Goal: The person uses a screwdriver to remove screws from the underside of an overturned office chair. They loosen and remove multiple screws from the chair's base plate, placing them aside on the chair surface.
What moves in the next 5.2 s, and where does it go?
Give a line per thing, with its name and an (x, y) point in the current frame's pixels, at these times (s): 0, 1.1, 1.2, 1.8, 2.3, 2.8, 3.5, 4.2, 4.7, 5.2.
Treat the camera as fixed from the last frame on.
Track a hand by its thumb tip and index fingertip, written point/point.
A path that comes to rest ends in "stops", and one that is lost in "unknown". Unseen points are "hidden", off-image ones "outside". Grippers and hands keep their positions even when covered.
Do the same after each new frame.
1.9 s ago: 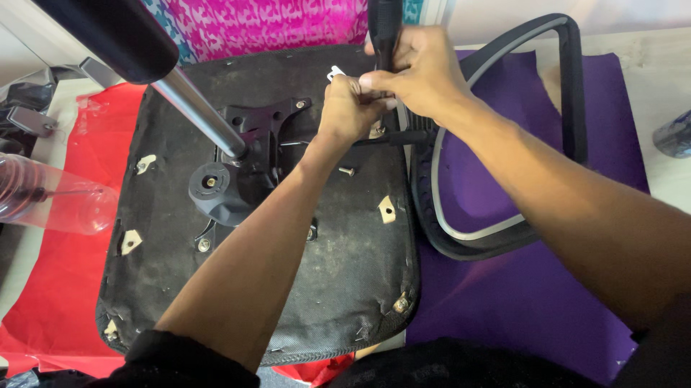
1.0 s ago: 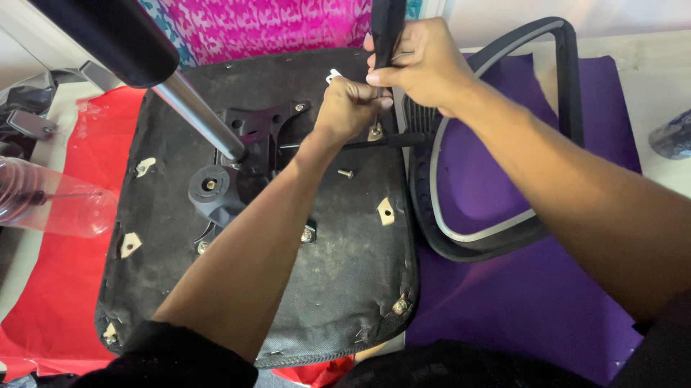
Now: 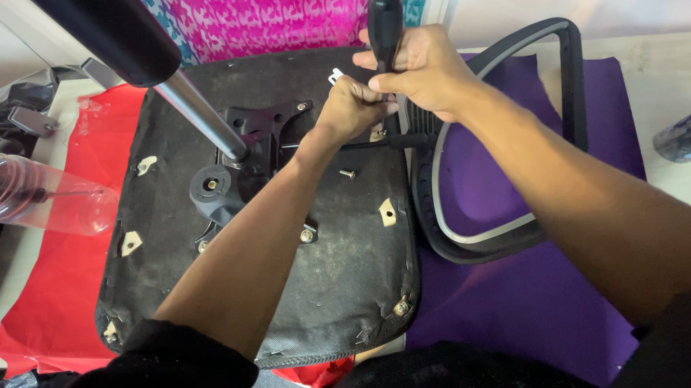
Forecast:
black-handled screwdriver: (384, 56) (388, 53) (389, 52) (379, 60) (383, 51) (388, 50) (382, 54) (387, 56) (404, 58) (398, 55)
right hand: (372, 82)/(364, 36) (382, 73)/(366, 38) (376, 73)/(370, 40) (381, 89)/(354, 47) (369, 73)/(389, 59) (385, 69)/(369, 35) (379, 75)/(362, 32) (381, 79)/(370, 49) (367, 69)/(381, 37) (374, 82)/(364, 56)

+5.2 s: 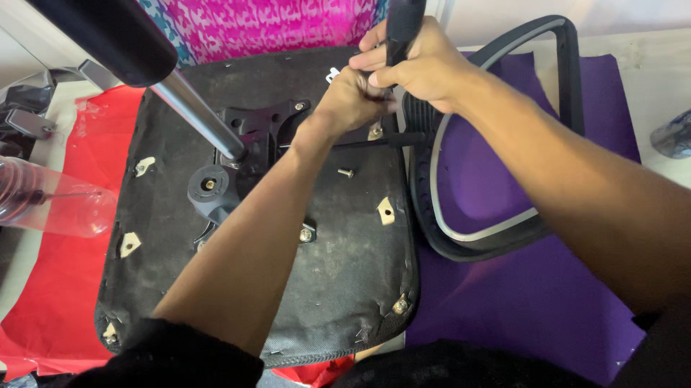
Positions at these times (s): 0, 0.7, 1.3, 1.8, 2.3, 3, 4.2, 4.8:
black-handled screwdriver: (396, 54) (386, 51) (379, 51) (397, 55) (393, 61) (386, 60) (417, 54) (425, 55)
left hand: (395, 105)/(384, 105) (392, 98)/(387, 92) (389, 102)/(372, 113) (390, 108)/(386, 107) (394, 109)/(395, 109) (395, 109)/(387, 100) (385, 135)/(371, 110) (337, 119)/(330, 109)
right hand: (373, 81)/(362, 55) (372, 71)/(377, 51) (371, 75)/(362, 53) (370, 73)/(388, 59) (382, 91)/(365, 62) (373, 90)/(363, 60) (392, 62)/(407, 48) (397, 60)/(409, 53)

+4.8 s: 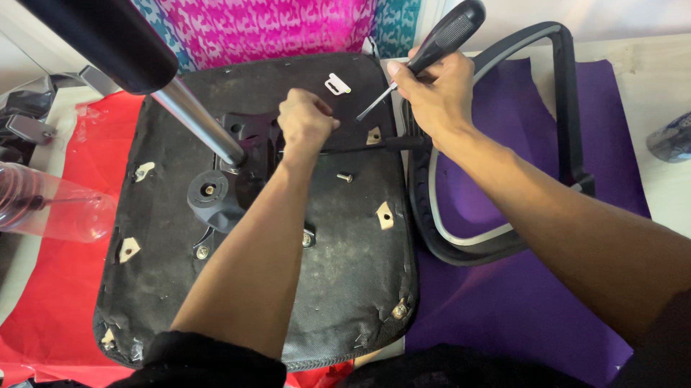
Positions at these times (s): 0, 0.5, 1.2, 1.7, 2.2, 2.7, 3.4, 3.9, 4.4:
black-handled screwdriver: (421, 60) (418, 63) (436, 69) (438, 127) (437, 146) (422, 168) (338, 203) (314, 201) (277, 203)
left hand: (335, 123)/(327, 114) (328, 116)/(315, 110) (403, 125)/(408, 97) (406, 175)/(411, 162) (405, 186)/(410, 173) (386, 215)/(399, 205) (335, 236)/(337, 225) (328, 233)/(329, 222) (298, 250)/(303, 240)
right hand: (394, 66)/(405, 58) (390, 69)/(399, 63) (405, 72)/(415, 67) (400, 142)/(406, 139) (400, 163)/(406, 162) (381, 200)/(394, 192) (304, 229)/(315, 222) (283, 230)/(298, 224) (250, 228)/(271, 218)

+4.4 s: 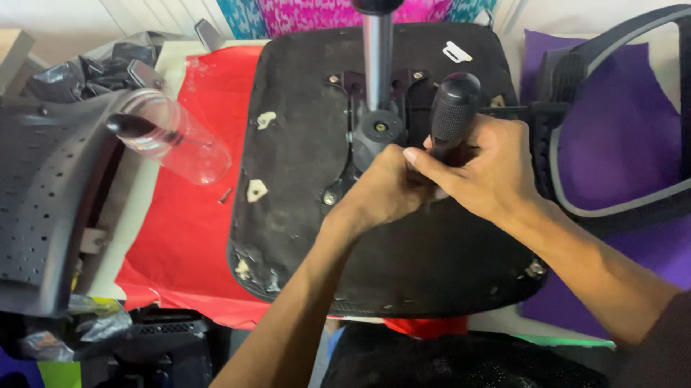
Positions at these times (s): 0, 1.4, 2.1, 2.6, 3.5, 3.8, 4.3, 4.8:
black-handled screwdriver: (448, 131) (344, 139) (335, 128) (362, 128) (432, 54) (437, 48) (442, 52) (436, 46)
black office chair seat with gas lift: (383, 168) (383, 168) (383, 168) (383, 168) (380, 164) (385, 164) (392, 156) (390, 155)
left hand: (444, 186)/(446, 178) (353, 187)/(352, 179) (342, 184)/(348, 166) (341, 91)/(296, 20) (417, 183)/(395, 111) (408, 178)/(405, 131) (404, 165)/(403, 111) (400, 168)/(405, 110)
right hand: (414, 156)/(435, 148) (313, 162)/(328, 153) (304, 157)/(320, 149) (326, 148)/(340, 139) (380, 32)/(394, 24) (391, 18)/(442, 10) (408, 8)/(415, 6) outside

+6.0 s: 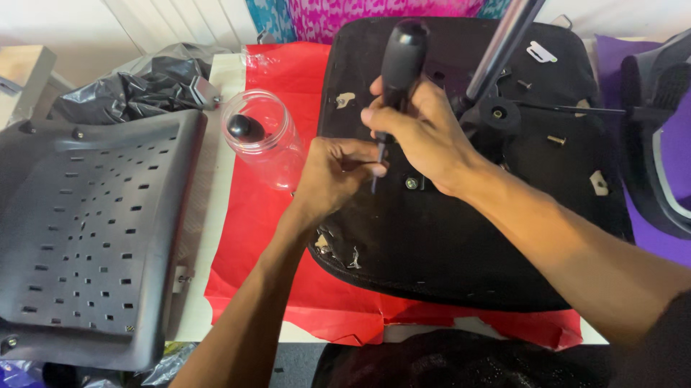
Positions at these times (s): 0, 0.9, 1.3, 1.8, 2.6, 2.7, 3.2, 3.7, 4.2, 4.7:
black-handled screwdriver: (393, 97) (346, 144) (347, 141) (346, 145) (366, 174) (370, 171) (389, 179) (396, 171) (487, 132) (483, 129)
left hand: (382, 169)/(383, 157) (348, 191)/(348, 179) (349, 190)/(348, 181) (350, 192)/(348, 184) (354, 219)/(354, 205) (357, 220)/(354, 208) (365, 231)/(368, 215) (372, 207)/(380, 197) (371, 160)/(378, 156) (383, 179)/(394, 178)
right hand: (369, 112)/(374, 97) (332, 173)/(336, 139) (331, 168)/(333, 140) (328, 175)/(333, 148) (336, 207)/(341, 187) (339, 208)/(351, 182) (371, 222)/(361, 201) (361, 214)/(368, 191) (445, 141)/(461, 137) (441, 146)/(458, 141)

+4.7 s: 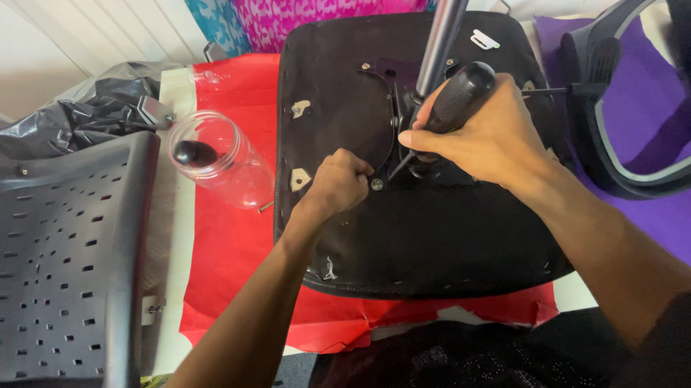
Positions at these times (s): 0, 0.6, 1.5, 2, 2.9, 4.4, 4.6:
black-handled screwdriver: (445, 116) (441, 112) (420, 115) (420, 112) (409, 110) (423, 115) (419, 114)
left hand: (358, 176)/(368, 173) (407, 169)/(413, 152) (407, 163)/(407, 159) (405, 163)/(409, 152) (402, 164)/(395, 162) (409, 162)/(402, 164) (404, 155)/(400, 159)
right hand: (407, 138)/(423, 131) (410, 146)/(417, 126) (391, 146)/(406, 120) (393, 142)/(414, 120) (385, 151)/(401, 126) (407, 150)/(399, 127) (380, 139)/(402, 104)

